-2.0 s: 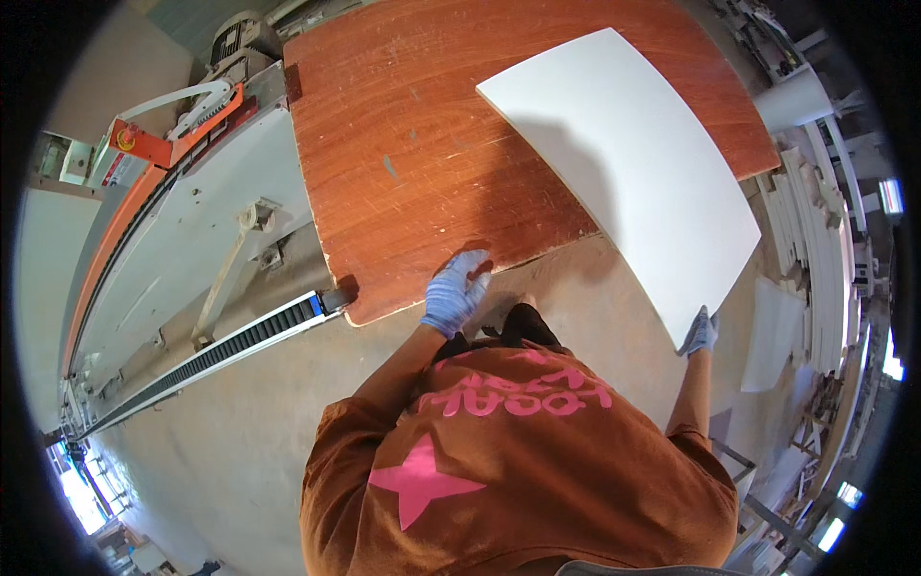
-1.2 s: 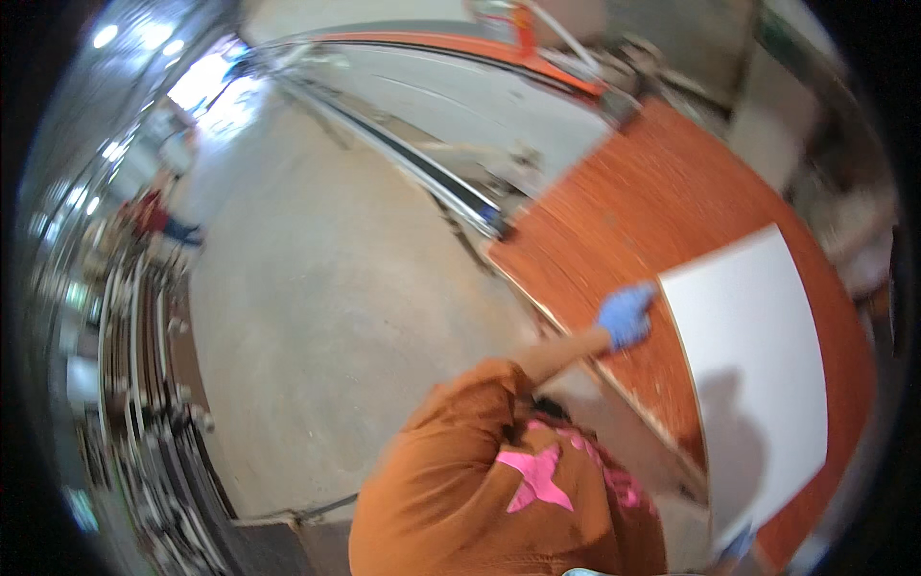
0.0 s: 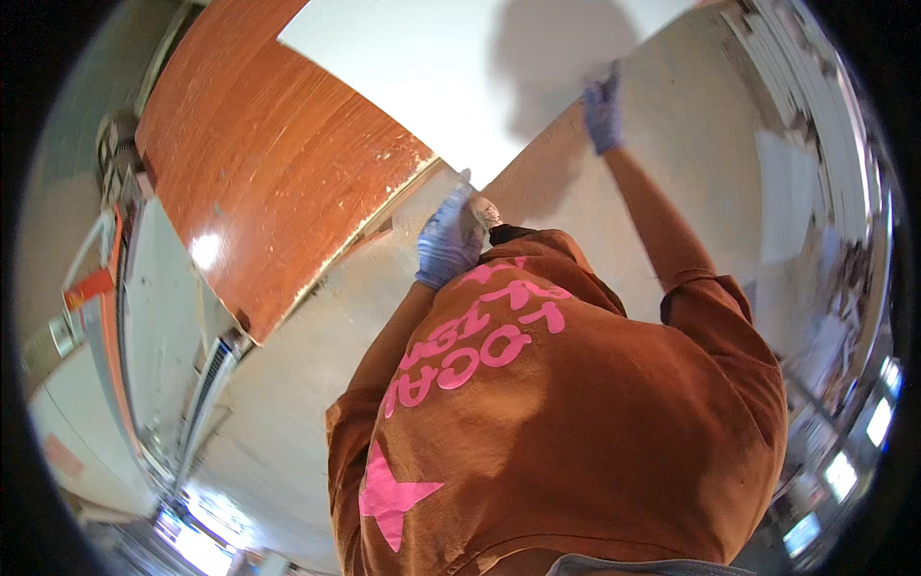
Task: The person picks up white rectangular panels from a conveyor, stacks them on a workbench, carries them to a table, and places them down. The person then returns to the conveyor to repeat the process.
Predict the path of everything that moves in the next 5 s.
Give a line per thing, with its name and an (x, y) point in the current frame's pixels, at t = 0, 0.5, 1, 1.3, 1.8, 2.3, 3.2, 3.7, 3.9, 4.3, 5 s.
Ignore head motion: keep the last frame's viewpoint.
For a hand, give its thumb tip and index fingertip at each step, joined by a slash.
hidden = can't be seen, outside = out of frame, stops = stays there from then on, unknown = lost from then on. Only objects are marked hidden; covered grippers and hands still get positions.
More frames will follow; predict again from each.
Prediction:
white rectangular panel: (482, 58) (475, 38) (484, 21) (485, 23) outside outside outside outside outside outside outside
left hand: (477, 225)/(467, 182) (389, 196)/(381, 167) (396, 193)/(389, 166) (399, 193)/(390, 165) (400, 193)/(390, 165) (400, 194)/(390, 165) (410, 184)/(392, 159) (409, 194)/(382, 172) (411, 196)/(382, 174) (401, 205)/(373, 182) (399, 205)/(373, 184)
right hand: (584, 86)/(613, 66) (489, 206)/(518, 168) (489, 193)/(520, 163) (493, 200)/(521, 169) (505, 174)/(517, 154) (511, 149)/(553, 129) (606, 34)/(610, 17) (438, 69)/(426, 26) (387, 50)/(368, 19) (404, 43)/(386, 35) (481, 79)/(473, 70)

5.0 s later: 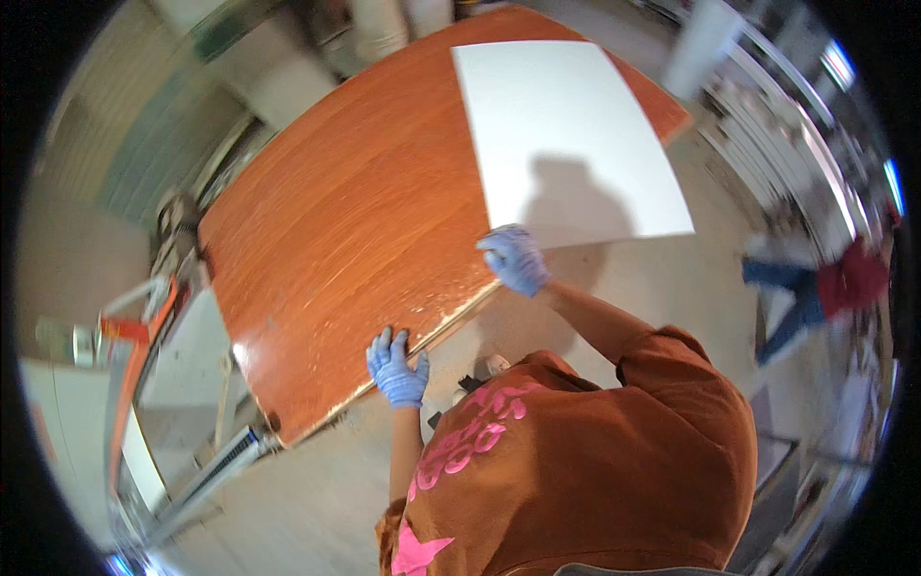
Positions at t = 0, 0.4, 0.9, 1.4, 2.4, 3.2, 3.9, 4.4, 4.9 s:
white rectangular panel: (561, 137) (571, 145) (578, 153) (555, 130) (551, 138) stops
white rectangular panel: (142, 461) (142, 461) (142, 461) (142, 461) (186, 386) (210, 345) (258, 287) (332, 259) (325, 279)
left hand: (424, 353)/(404, 334) (415, 355)/(400, 333) (411, 356)/(398, 336) (418, 354)/(402, 336) (220, 401)/(231, 414) (246, 371)/(253, 365) (337, 351)/(339, 345) (271, 353)/(264, 346) (300, 358)/(281, 351)
right hand: (490, 254)/(484, 246) (494, 266)/(490, 251) (489, 274)/(487, 259) (496, 269)/(492, 258) (417, 257)/(412, 244) (245, 303)/(266, 286) (380, 270)/(379, 258) (443, 277)/(436, 281) (438, 369)/(429, 372)

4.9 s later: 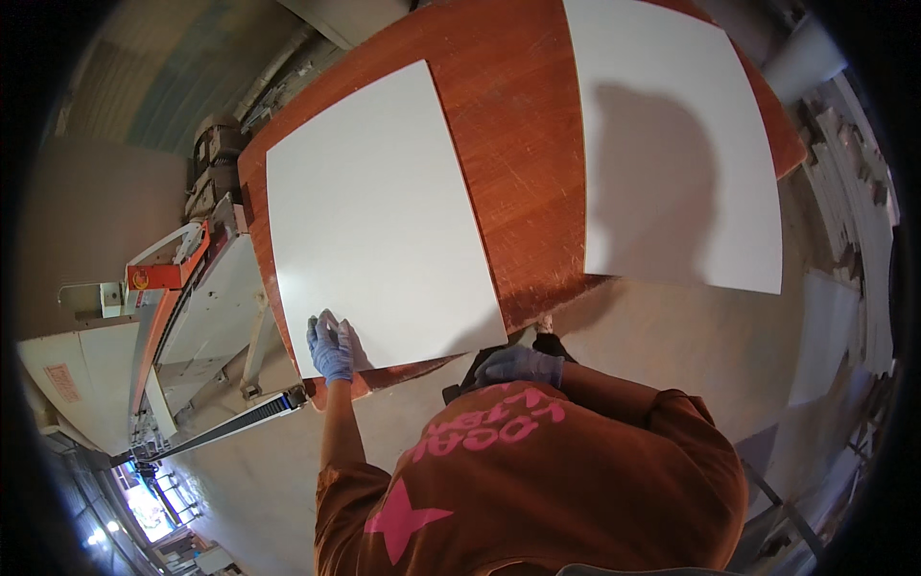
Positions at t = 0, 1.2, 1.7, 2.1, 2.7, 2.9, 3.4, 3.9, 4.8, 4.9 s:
white rectangular panel: (377, 223) (378, 229) (364, 236) (354, 246) (350, 247) (360, 243) (386, 232) (386, 235) (364, 204) (364, 204)
white rectangular panel: (160, 403) (160, 403) (160, 403) (160, 403) (160, 403) (160, 403) (217, 332) (246, 300) (273, 263) (288, 257)
left hand: (342, 325)/(322, 314) (368, 349)/(350, 339) (372, 347)/(355, 339) (375, 347)/(358, 338) (271, 371)/(268, 372) (251, 376)/(258, 371) (241, 381)/(252, 370) (248, 353)/(258, 346) (273, 340)/(279, 334) (289, 339)/(294, 334)
right hand: (492, 372)/(481, 371) (525, 373)/(510, 356) (514, 336)/(505, 303) (517, 326)/(509, 302) (511, 295)/(503, 275) (513, 286)/(509, 266) (531, 271)/(529, 254) (502, 247)/(499, 232) (328, 274)/(340, 264) (356, 271)/(364, 254)

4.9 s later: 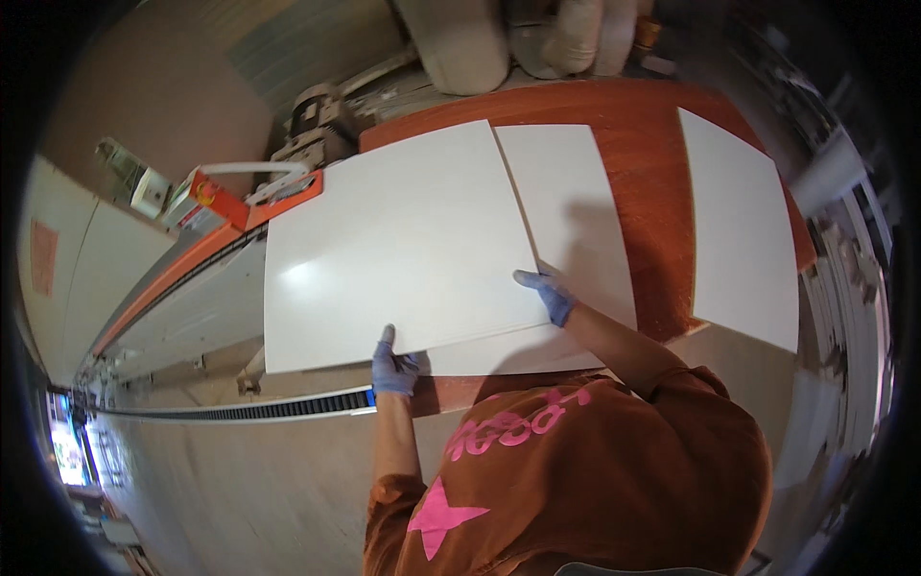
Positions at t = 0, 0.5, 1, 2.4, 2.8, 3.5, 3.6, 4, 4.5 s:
white rectangular panel: (744, 230) (744, 230) (744, 230) (744, 230) (761, 316) hidden hidden hidden hidden
white rectangular panel: (400, 248) (738, 264) (736, 264) (787, 271) (790, 271) (815, 269) (821, 269) (797, 295) (741, 305)
left hand: (389, 328)/(395, 325) (573, 300)/(577, 300) (650, 186)/(641, 186) (658, 238)/(645, 223) (657, 242)/(641, 229) (675, 268)/(672, 254) (686, 286)/(680, 277) (695, 339)/(679, 337) (529, 353)/(539, 343)
right hand: (515, 274)/(512, 264) (697, 375)/(688, 360) (723, 357)/(712, 349) (773, 356)/(772, 356) (776, 359)/(773, 358) (791, 316)/(783, 310) (791, 330)/(786, 322) (796, 326)/(783, 330) (736, 312)/(721, 313)

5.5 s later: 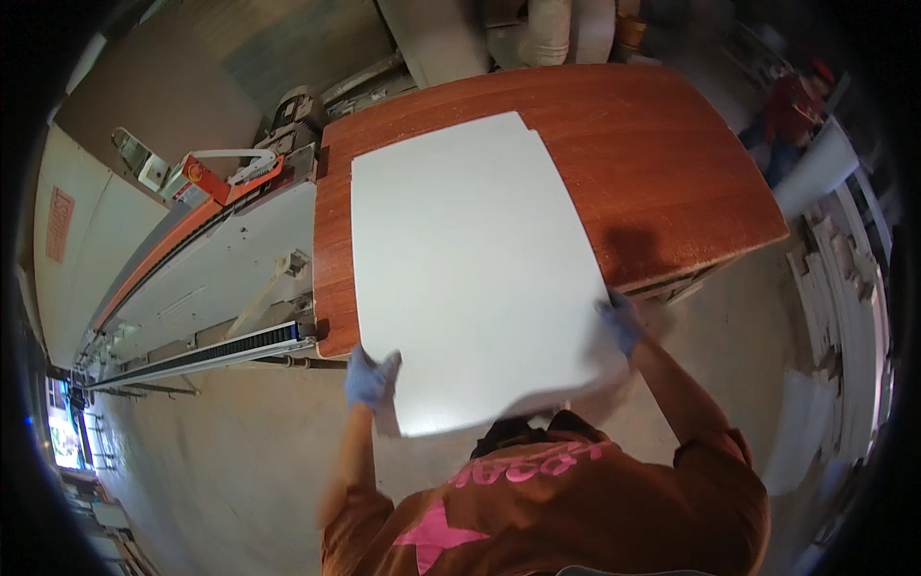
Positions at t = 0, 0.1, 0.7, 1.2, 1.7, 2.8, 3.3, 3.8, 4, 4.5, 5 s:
white rectangular panel: (472, 274) (484, 291) (486, 336) (214, 498) (174, 559) (151, 509) (134, 488) (113, 447) (100, 438) (89, 428) (78, 416)
left hand: (398, 358)/(373, 346) (404, 382)/(380, 370) (407, 429)/(395, 417) outside outside (182, 566)/(185, 563) (159, 540)/(162, 538) (127, 495)/(129, 493) (115, 487)/(118, 485) (95, 465)/(97, 465) (83, 446)/(87, 446)
right hand: (597, 309)/(593, 297) (613, 327)/(609, 315) (620, 317)/(617, 312) (351, 380)/(338, 366) (204, 476)/(205, 472) (183, 469)/(185, 460) (159, 445)/(161, 437) (144, 422)/(147, 414) (126, 411)/(130, 403) (103, 407)/(106, 401) (88, 389)/(92, 388)

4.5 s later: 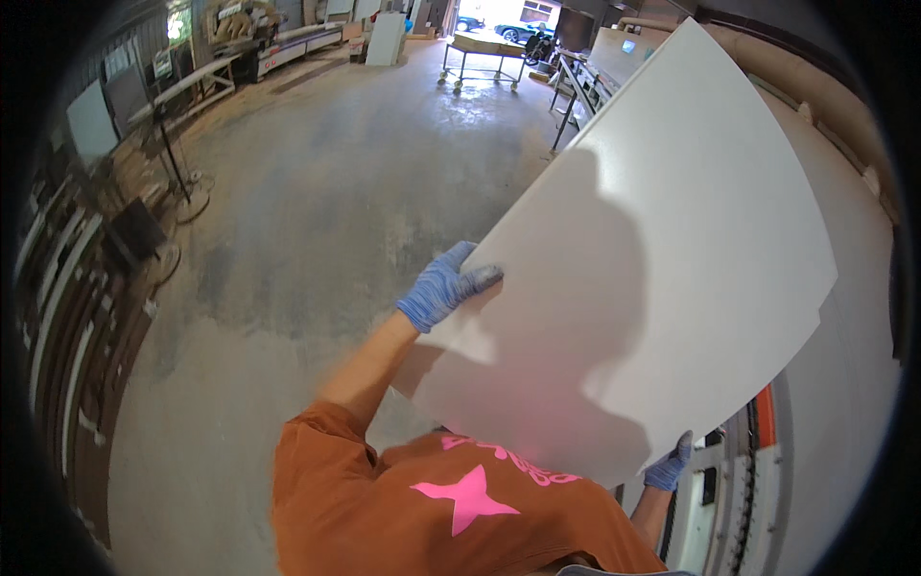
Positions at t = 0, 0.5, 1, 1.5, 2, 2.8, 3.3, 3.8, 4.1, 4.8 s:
white rectangular panel: (648, 274) (570, 109) (544, 69) (535, 52) (537, 45) (529, 37) (526, 35) (525, 35) (522, 37) (509, 41)
left hand: (504, 235)/(493, 223) (503, 100)/(498, 109) (496, 61)/(494, 68) (501, 48)/(499, 54) (510, 40)/(508, 45) (509, 32)/(508, 37) (510, 33)/(509, 36) (509, 34)/(508, 37) (507, 36)/(507, 39) (500, 40)/(495, 40)
right hand: (690, 404)/(680, 383) (645, 195)/(635, 197) (588, 122)/(585, 128) (568, 77)/(567, 84) (557, 63)/(560, 70) (548, 49)/(549, 53) (547, 42)/(547, 46) (542, 42)/(541, 43) (539, 41)/(539, 43) (526, 45)/(525, 46)

